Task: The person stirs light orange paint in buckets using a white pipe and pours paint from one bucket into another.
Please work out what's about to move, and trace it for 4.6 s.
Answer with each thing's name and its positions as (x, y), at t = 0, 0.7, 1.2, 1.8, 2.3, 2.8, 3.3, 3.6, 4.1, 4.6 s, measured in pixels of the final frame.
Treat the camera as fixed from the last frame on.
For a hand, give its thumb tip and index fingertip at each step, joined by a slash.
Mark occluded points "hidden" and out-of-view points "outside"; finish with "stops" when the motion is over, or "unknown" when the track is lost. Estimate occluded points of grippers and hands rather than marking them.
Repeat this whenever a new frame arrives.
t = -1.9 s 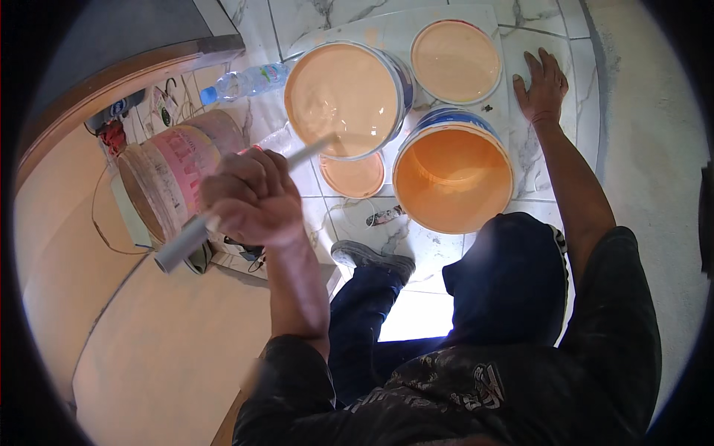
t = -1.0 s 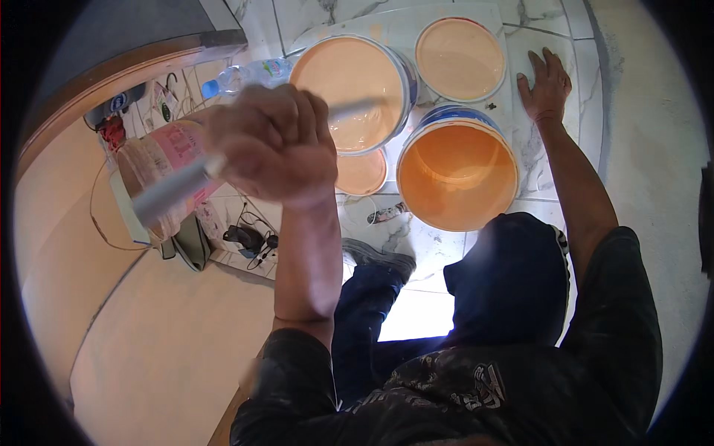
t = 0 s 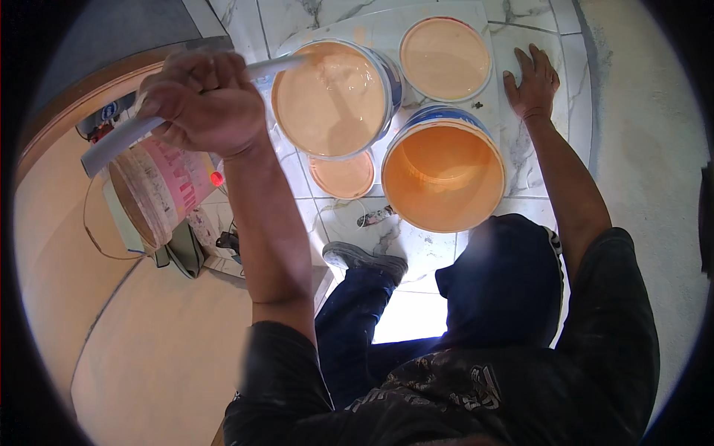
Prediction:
white plastic pipe: (253, 70) (274, 82) (299, 157) (264, 144) (256, 71) (315, 138) (261, 140) (309, 115) (268, 148) (250, 75)
left hand: (133, 118)/(189, 101) (145, 139)/(206, 115) (199, 226)/(241, 189) (175, 202)/(211, 177) (132, 113)/(193, 101) (206, 210)/(252, 171) (171, 195)/(206, 176) (185, 183)/(238, 151) (181, 199)/(218, 174) (135, 116)/(190, 106)

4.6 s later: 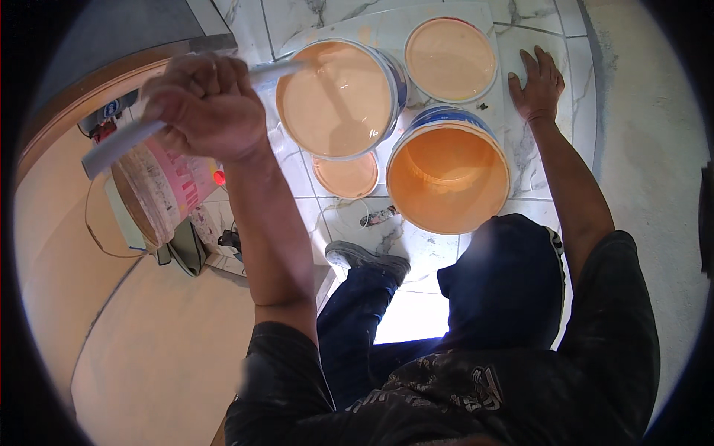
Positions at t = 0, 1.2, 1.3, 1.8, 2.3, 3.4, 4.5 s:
white plastic pipe: (255, 75) (307, 154) (309, 128) (266, 149) (260, 74) (262, 151) (302, 107)
left hand: (138, 117)/(193, 106) (213, 228)/(254, 185) (193, 206)/(244, 161) (186, 215)/(219, 185) (135, 133)/(195, 103) (188, 224)/(219, 191) (169, 168)/(230, 134)

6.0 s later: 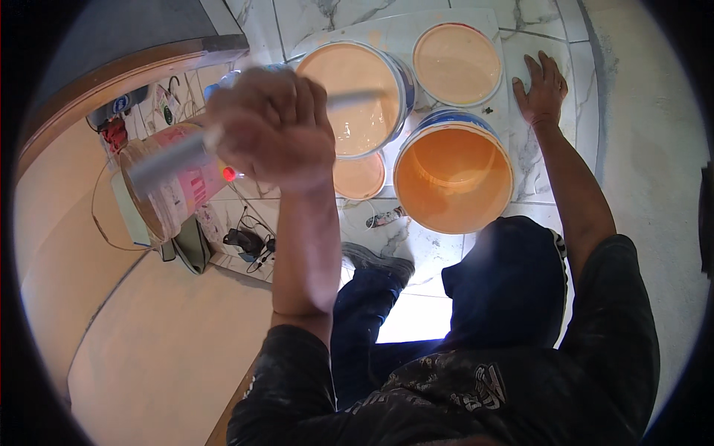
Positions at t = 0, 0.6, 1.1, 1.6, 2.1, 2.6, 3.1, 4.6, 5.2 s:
white plastic pipe: (332, 103) (292, 160) (295, 106) (213, 190) (273, 39) outside (340, 21) (285, 30) (308, 12)
left hand: (200, 141)/(262, 116) (216, 182)/(251, 160) (165, 77)/(224, 72) unknown
right hand: (519, 80)/(529, 56) (521, 78)/(531, 55) (533, 37)/(536, 18) (199, 122)/(199, 82) (184, 24)/outside unknown

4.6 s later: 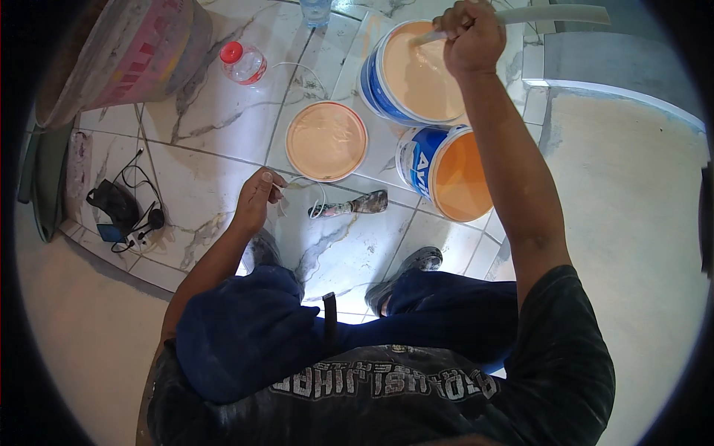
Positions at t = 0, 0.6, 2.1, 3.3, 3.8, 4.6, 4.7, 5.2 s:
white plastic pipe: (502, 17) (519, 27) (532, 40) (492, 42) (517, 12) (504, 4) (492, 41) (519, 13)
left hand: (267, 172)/(281, 187) (265, 191)/(273, 210) (280, 248)/(271, 256) stops
right hand: (470, 4)/(473, 24) (489, 14)/(489, 33) (498, 27)/(500, 47) (453, 29)/(459, 52) (480, 3)/(486, 21) outside/(469, 21) (456, 28)/(461, 52) (482, 7)/(490, 25)

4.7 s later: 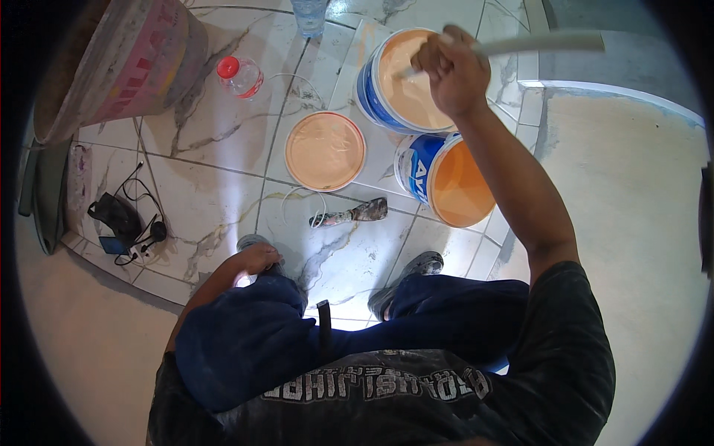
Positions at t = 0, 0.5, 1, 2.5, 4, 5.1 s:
white plastic pipe: (489, 49) (515, 19) (474, 22) (508, 4) (493, 30) (513, 27)
right hand: (452, 37)/(458, 60) (478, 14)/(486, 32) (439, 13)/(453, 35) outside/(474, 14) (454, 20)/(462, 41) (476, 20)/(484, 40)

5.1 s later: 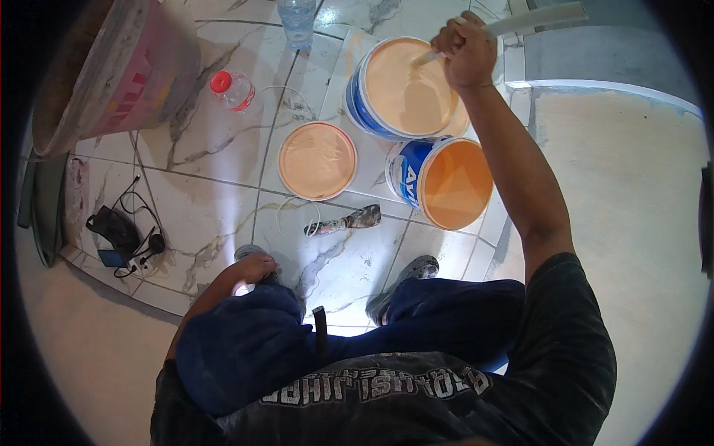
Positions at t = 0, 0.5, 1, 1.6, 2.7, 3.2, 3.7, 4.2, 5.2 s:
white plastic pipe: (494, 29) (508, 43) (496, 74) (477, 55) (507, 30) (500, 76) (465, 25) (506, 27) (464, 14)
right hand: (458, 25)/(466, 43) (468, 33)/(474, 52) (460, 65)/(469, 81) (440, 49)/(449, 68) (473, 23)/(478, 40) (467, 69)/(473, 86) (429, 21)/(439, 42) (467, 22)/(473, 41) (434, 15)/(446, 34)

